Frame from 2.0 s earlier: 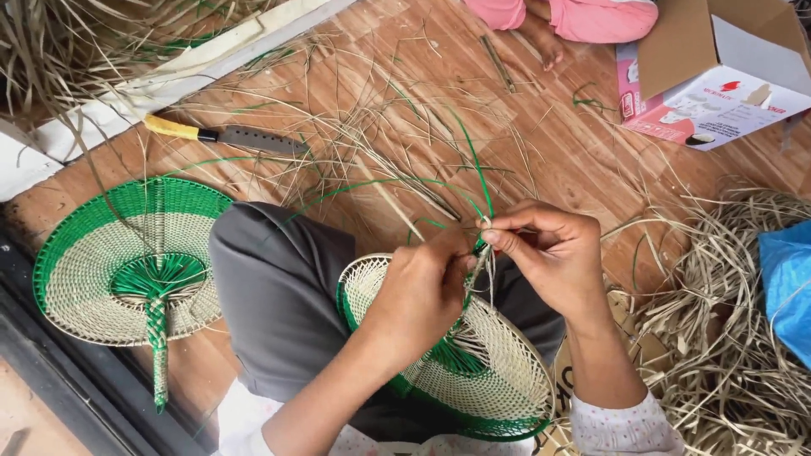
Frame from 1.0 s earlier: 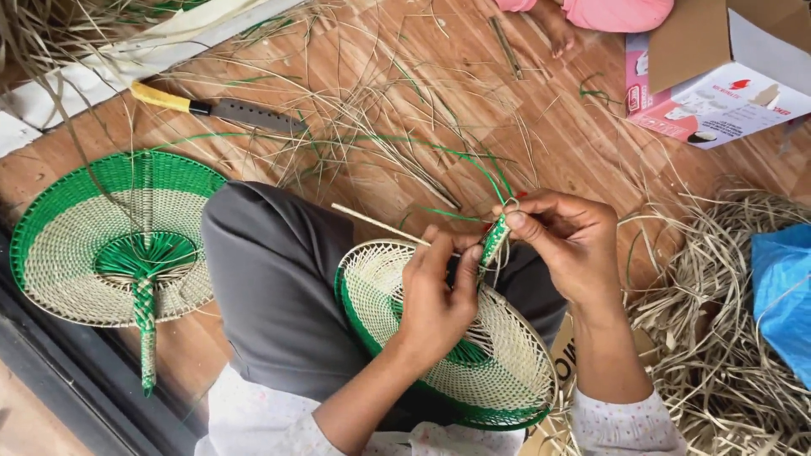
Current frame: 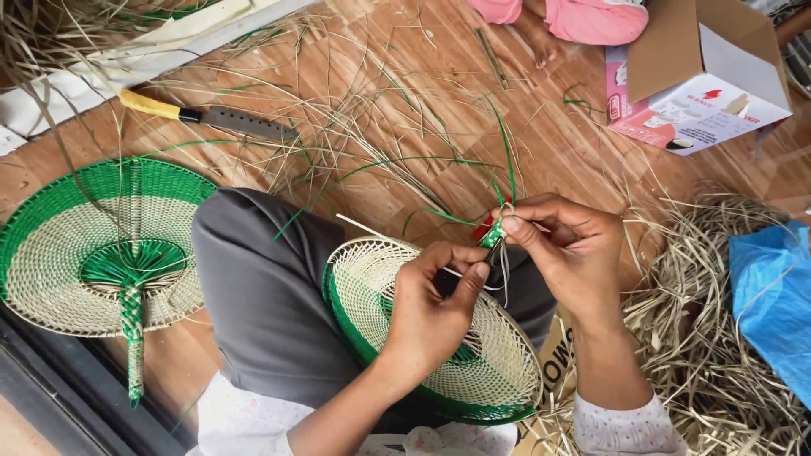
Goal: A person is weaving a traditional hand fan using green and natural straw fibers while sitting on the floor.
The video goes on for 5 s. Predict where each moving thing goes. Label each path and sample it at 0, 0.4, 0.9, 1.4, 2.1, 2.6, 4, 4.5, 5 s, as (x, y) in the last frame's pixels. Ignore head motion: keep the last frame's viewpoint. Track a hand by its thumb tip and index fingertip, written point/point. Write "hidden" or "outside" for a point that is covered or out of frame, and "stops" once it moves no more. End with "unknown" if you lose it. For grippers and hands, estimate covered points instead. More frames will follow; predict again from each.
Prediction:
green and natural woven hand fan with loose strands: (437, 332) (436, 334) (435, 338) (439, 334) (441, 332) (447, 338) (458, 342) stops
small black-handled awl: (449, 280) (446, 282) hidden hidden (339, 196) (422, 207) (438, 268) (449, 270) (467, 268)
left hand: (485, 266)/(487, 260) (482, 269)/(483, 261) (469, 262)/(474, 262) (459, 235)/(458, 243) (460, 215)/(441, 234) (482, 237)/(481, 234) (485, 266)/(493, 242) (482, 256)/(490, 248) (490, 256)/(494, 258)
right hand: (503, 222)/(508, 216) (501, 228)/(504, 220) (498, 224)/(500, 217) (489, 211)/(488, 207) (473, 201)/(473, 196) (471, 200)/(472, 195) (501, 218)/(503, 213) (497, 222)/(501, 216) (508, 215)/(511, 212)

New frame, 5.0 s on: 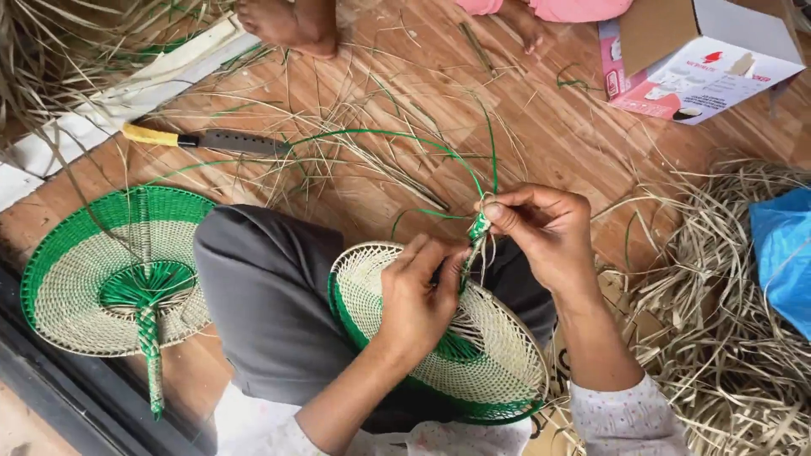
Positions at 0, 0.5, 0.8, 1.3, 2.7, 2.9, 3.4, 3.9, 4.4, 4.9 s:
green and natural woven hand fan with loose strands: (444, 334) (452, 328) (433, 315) (420, 303) (418, 308) (418, 308) (451, 323) (461, 326) (459, 330) (458, 323)
small black-handled awl: (442, 262) (459, 258) (487, 267) (500, 296) (434, 261) (423, 259) (448, 266) (442, 259) hidden hidden
left hand: (468, 248)/(471, 250) (522, 249)/(508, 223) (552, 265)/(555, 247) (532, 254)/(525, 236) (479, 238)/(484, 209) (469, 233)/(472, 221) (490, 243)/(496, 228) (481, 239)/(498, 223) (453, 233)/(467, 248) (470, 226)/(478, 240)
right hand: (485, 206)/(489, 203) (521, 195)/(525, 190) (568, 232)/(572, 228) (561, 227)/(570, 226) (544, 187)/(530, 185) (509, 217)/(496, 186) (526, 211)/(505, 205) (517, 212)/(501, 188) (494, 203)/(486, 188) (501, 202)/(491, 189)

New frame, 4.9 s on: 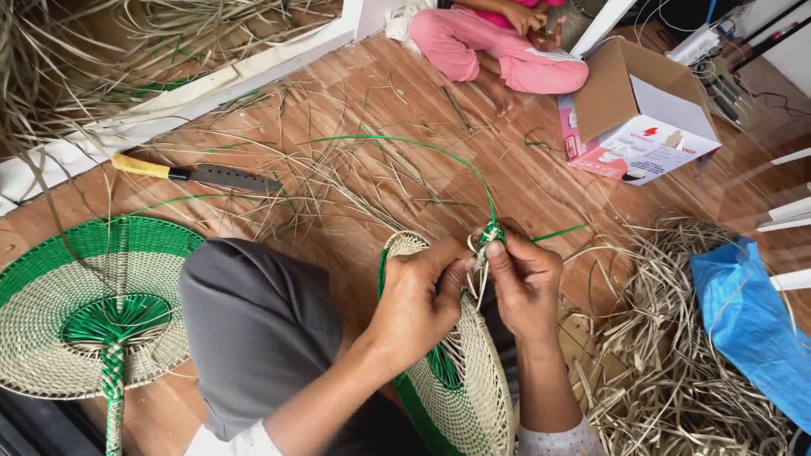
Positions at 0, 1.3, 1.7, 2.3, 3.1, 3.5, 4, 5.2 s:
green and natural woven hand fan with loose strands: (452, 352) (447, 348) (451, 341) (459, 341) (458, 343) (461, 342) (460, 330) (484, 361)
small black-handled awl: hidden hidden (469, 284) (476, 280) (482, 290) (499, 295) stops
left hand: (465, 261)/(472, 273) (494, 256)/(469, 250) (466, 297)/(464, 269) (474, 288)/(477, 268) (477, 304)/(477, 285) (495, 306)/(499, 287) (507, 305)/(501, 287) (497, 298)/(499, 287)
right hand: (489, 242)/(479, 230) (501, 249)/(497, 237) (513, 249)/(502, 239) (523, 256)/(514, 241) (527, 258)/(523, 243) (540, 251)/(531, 244) (547, 261)/(529, 255) (550, 255)/(531, 259)

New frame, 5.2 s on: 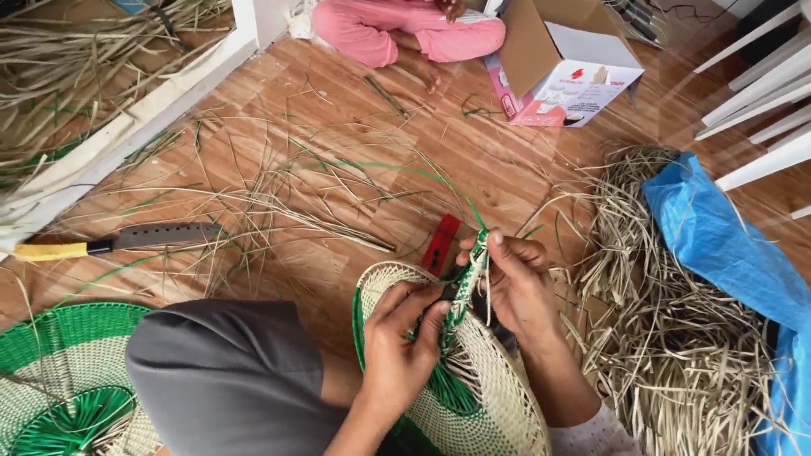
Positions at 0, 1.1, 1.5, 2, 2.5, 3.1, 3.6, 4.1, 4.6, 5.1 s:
green and natural woven hand fan with loose strands: (450, 367) (417, 361) (417, 363) (419, 361) (418, 361) (404, 361) (400, 359) (397, 355) (397, 354) (404, 357)
small black-handled awl: (447, 293) (431, 310) (428, 310) (429, 312) (429, 311) (427, 312) (433, 309) (431, 307) stops
left hand: (446, 302)/(445, 289) (452, 305)/(432, 295) (449, 305)/(430, 295) (450, 307)/(432, 296) (450, 308)/(432, 297) (446, 305)/(429, 298) stops
right hand: (492, 238)/(475, 247) (476, 266)/(481, 252) (495, 257)/(476, 262) (483, 284)/(476, 267) (471, 251)/(481, 243) (471, 251)/(475, 252) (471, 247)/(475, 243) (475, 240)/(474, 233) (462, 257)/(468, 242) (467, 266)/(484, 255)

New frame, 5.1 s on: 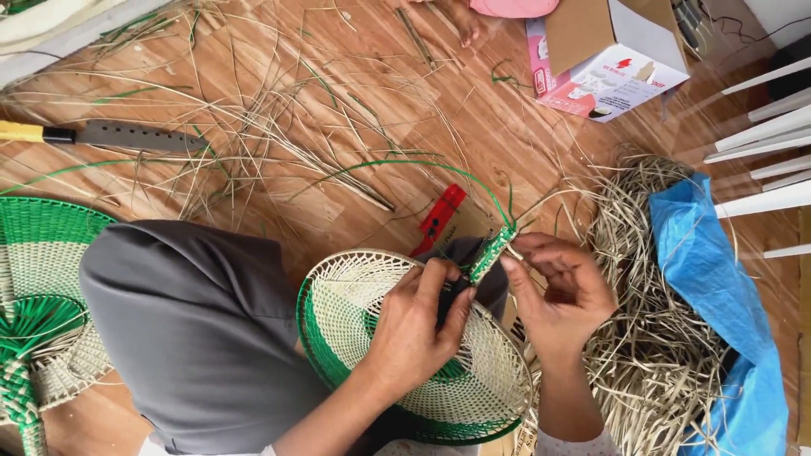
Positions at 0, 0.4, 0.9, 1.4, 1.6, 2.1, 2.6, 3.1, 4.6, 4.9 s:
left hand: (472, 293)/(455, 281) (474, 295)/(457, 281) (472, 292)/(457, 278) (474, 293)/(457, 279) (472, 292)/(457, 278) (474, 294)/(459, 280) (475, 294)/(458, 280) (475, 294)/(459, 282) (469, 293)/(454, 279) (452, 287)/(444, 266)
right hand: (505, 262)/(529, 255) (491, 262)/(515, 244) (509, 256)/(514, 248) (512, 281)/(510, 266) (508, 285)/(509, 267) (510, 292)/(516, 276) (503, 289)/(505, 274) (530, 254)/(538, 248) (514, 240)/(518, 231) (503, 245)/(504, 238)

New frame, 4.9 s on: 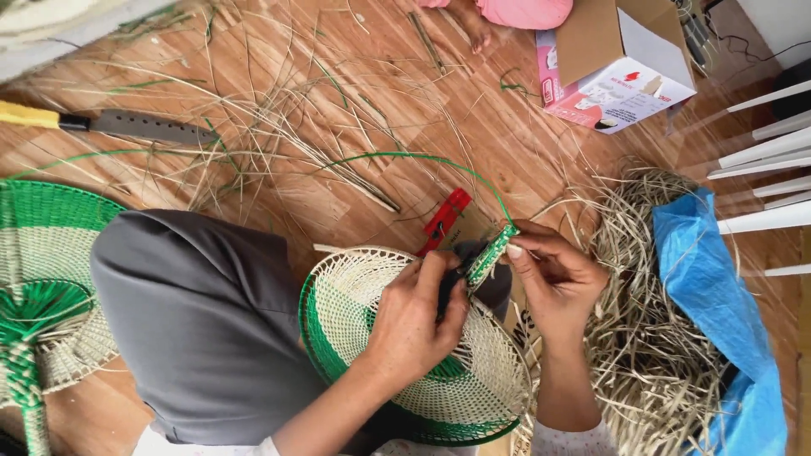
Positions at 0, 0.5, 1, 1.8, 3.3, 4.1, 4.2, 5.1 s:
green and natural woven hand fan with loose strands: (418, 345) (435, 352) (341, 274) (449, 374) (458, 376) (407, 342) (409, 342) (416, 344)
small black-handled awl: (450, 286) hidden hidden (394, 304) (426, 246) (326, 227) (328, 228) (368, 244)
left hand: (461, 287)/(454, 266) (468, 260)/(472, 260) (458, 255)/(477, 225) (485, 296)/(483, 291) (475, 269)/(496, 244) (384, 226)/(384, 224) (387, 227)/(389, 224) (428, 251)/(434, 233)
right hand: (512, 248)/(513, 241) (499, 246)/(496, 235) (466, 187)/(447, 167) (494, 257)/(502, 232) (503, 290)/(513, 276) (450, 230)/(442, 245) (455, 232)/(444, 247) (421, 257)/(405, 267)

